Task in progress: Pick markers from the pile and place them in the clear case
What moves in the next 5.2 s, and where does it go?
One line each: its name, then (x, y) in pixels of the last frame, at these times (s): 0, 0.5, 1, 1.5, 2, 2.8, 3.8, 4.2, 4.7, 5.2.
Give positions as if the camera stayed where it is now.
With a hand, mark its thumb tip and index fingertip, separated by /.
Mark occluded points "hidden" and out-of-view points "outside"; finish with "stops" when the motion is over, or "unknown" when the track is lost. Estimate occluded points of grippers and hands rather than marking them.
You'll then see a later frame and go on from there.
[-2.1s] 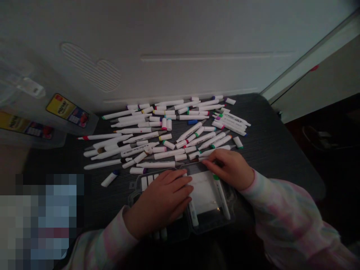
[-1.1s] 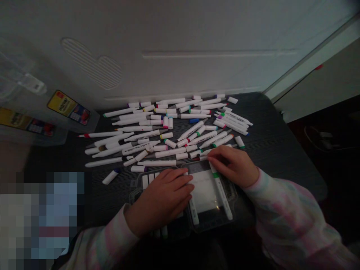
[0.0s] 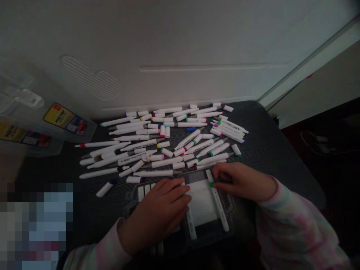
white marker with blue tip: (229, 134) (229, 134) (230, 135) (229, 134) (228, 135) (268, 108) (264, 110) (259, 110) stops
left hand: (185, 209)/(192, 201) (185, 207)/(193, 200) (185, 207)/(193, 201) (185, 208)/(193, 202) (185, 208)/(192, 202) (181, 207)/(187, 201) (123, 115)/(127, 105) (149, 130)/(154, 129) (128, 123)/(135, 120) (131, 123)/(136, 124)
right hand: (216, 185)/(218, 181) (248, 137)/(243, 135) (239, 143)/(239, 140) (238, 141)/(238, 138) (236, 141)/(235, 139) (268, 127)/(262, 128) (262, 129)/(262, 140) (259, 130)/(257, 138) stops

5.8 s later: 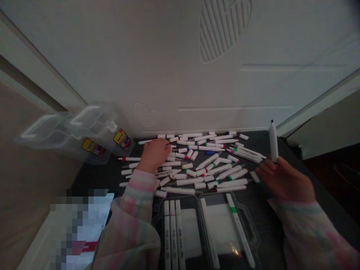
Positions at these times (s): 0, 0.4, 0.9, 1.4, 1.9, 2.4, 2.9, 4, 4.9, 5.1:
blue marker cap: (210, 153) (210, 153) (210, 153) (210, 153) (209, 153) (207, 154) (204, 156) (218, 172) (222, 208) (221, 206)
left hand: (169, 146)/(169, 147) (168, 146)/(168, 146) (192, 153)/(192, 155) (218, 174)/(216, 158) (220, 171)/(213, 158) (210, 163)/(207, 161) (206, 162)/(204, 164) (218, 175)/(221, 173) (219, 210)/(225, 209) (220, 209)/(225, 207)

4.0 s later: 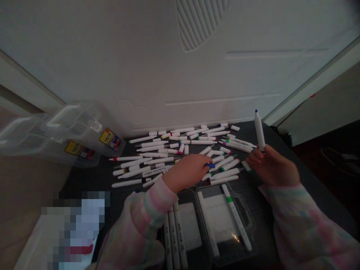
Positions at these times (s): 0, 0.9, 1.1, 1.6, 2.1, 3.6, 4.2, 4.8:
white marker with blue tip: (259, 131) (260, 131) (260, 131) (259, 131) (259, 132) (255, 124) (230, 131) (229, 133)
blue marker cap: (210, 165) (215, 200) (215, 198) (216, 195) (223, 182) (168, 134) (170, 134) (176, 134)
left hand: (209, 167)/(213, 165) (213, 201)/(219, 200) (213, 200)/(219, 198) (215, 197)/(221, 194) (220, 185)/(230, 182) (157, 121)/(162, 123) (160, 123)/(162, 123) (168, 128)/(169, 127)
right hand: (265, 148)/(266, 154) (266, 149)/(266, 153) (265, 148)/(265, 154) (265, 149)/(264, 153) (265, 148)/(264, 154) (323, 105)/(305, 107) (292, 125)/(287, 121) (289, 133)/(284, 124)

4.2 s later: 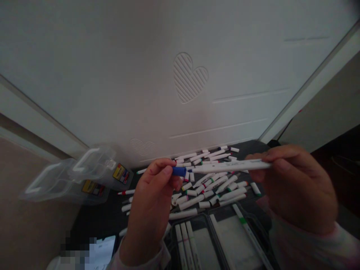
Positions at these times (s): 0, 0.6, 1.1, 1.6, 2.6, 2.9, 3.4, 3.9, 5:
white marker with blue tip: (228, 167) (227, 168) (232, 171) (230, 173) (219, 178) (217, 181) (188, 194) (169, 203) (178, 189)
blue marker cap: (179, 172) (184, 171) (184, 173) (182, 171) (175, 176) (174, 182) (152, 193) (136, 199) (149, 175)
left hand: (172, 167)/(173, 165) (177, 169)/(178, 167) (180, 178)/(180, 168) (180, 176)/(179, 166) (162, 176)/(172, 163) (155, 177)/(173, 165) (133, 177)/(180, 210) (126, 181)/(158, 205) (136, 166)/(164, 169)

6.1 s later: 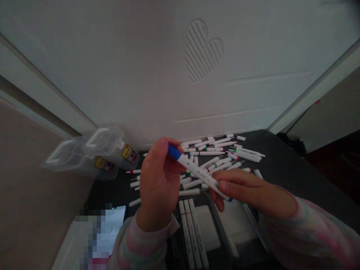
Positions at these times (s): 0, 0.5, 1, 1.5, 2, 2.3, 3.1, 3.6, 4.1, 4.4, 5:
white marker with blue tip: (201, 175) (226, 224) (246, 240) (250, 204) (248, 207) (246, 209) (250, 216) (248, 215) (249, 216) (249, 218) (250, 220)
blue marker cap: (174, 152) (214, 183) (226, 190) (235, 175) (232, 180) (232, 182) (238, 193) (236, 192) (236, 193) (235, 190) (236, 190)
left hand: (164, 137)/(176, 144) (218, 165)/(221, 166) (232, 185)/(230, 181) (215, 207)/(217, 198) (221, 225)/(225, 214) (220, 224)/(225, 214) (220, 222)/(225, 213) unknown
right hand: (217, 185)/(220, 207) (218, 200)/(222, 201) (228, 210)/(223, 201) (236, 185)/(227, 169) (233, 187)/(227, 178) (232, 189)/(227, 181) (236, 188)/(234, 188) (239, 178)/(236, 182) (235, 186)/(233, 186) (231, 191)/(232, 184) (231, 191)/(234, 187)

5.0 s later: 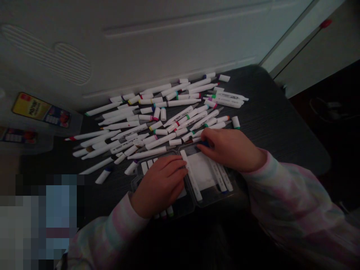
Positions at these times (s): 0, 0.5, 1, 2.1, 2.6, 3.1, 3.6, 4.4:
white marker with blue tip: (217, 171) (216, 171) (205, 177) stops
blue marker cap: (206, 144) (205, 144) (200, 156) (193, 149) stops
left hand: (183, 178)/(189, 174) (183, 178)/(189, 174) (183, 178)/(189, 174) (184, 180)/(190, 173) (190, 190)/(204, 176) (192, 188)/(203, 175) (195, 190)/(206, 178) (196, 191)/(206, 180)
right hand: (201, 146)/(205, 141) (204, 148)/(203, 144) (194, 151)/(196, 147) (195, 152)/(192, 148) (196, 150)/(190, 148) (196, 149)/(190, 149) stops

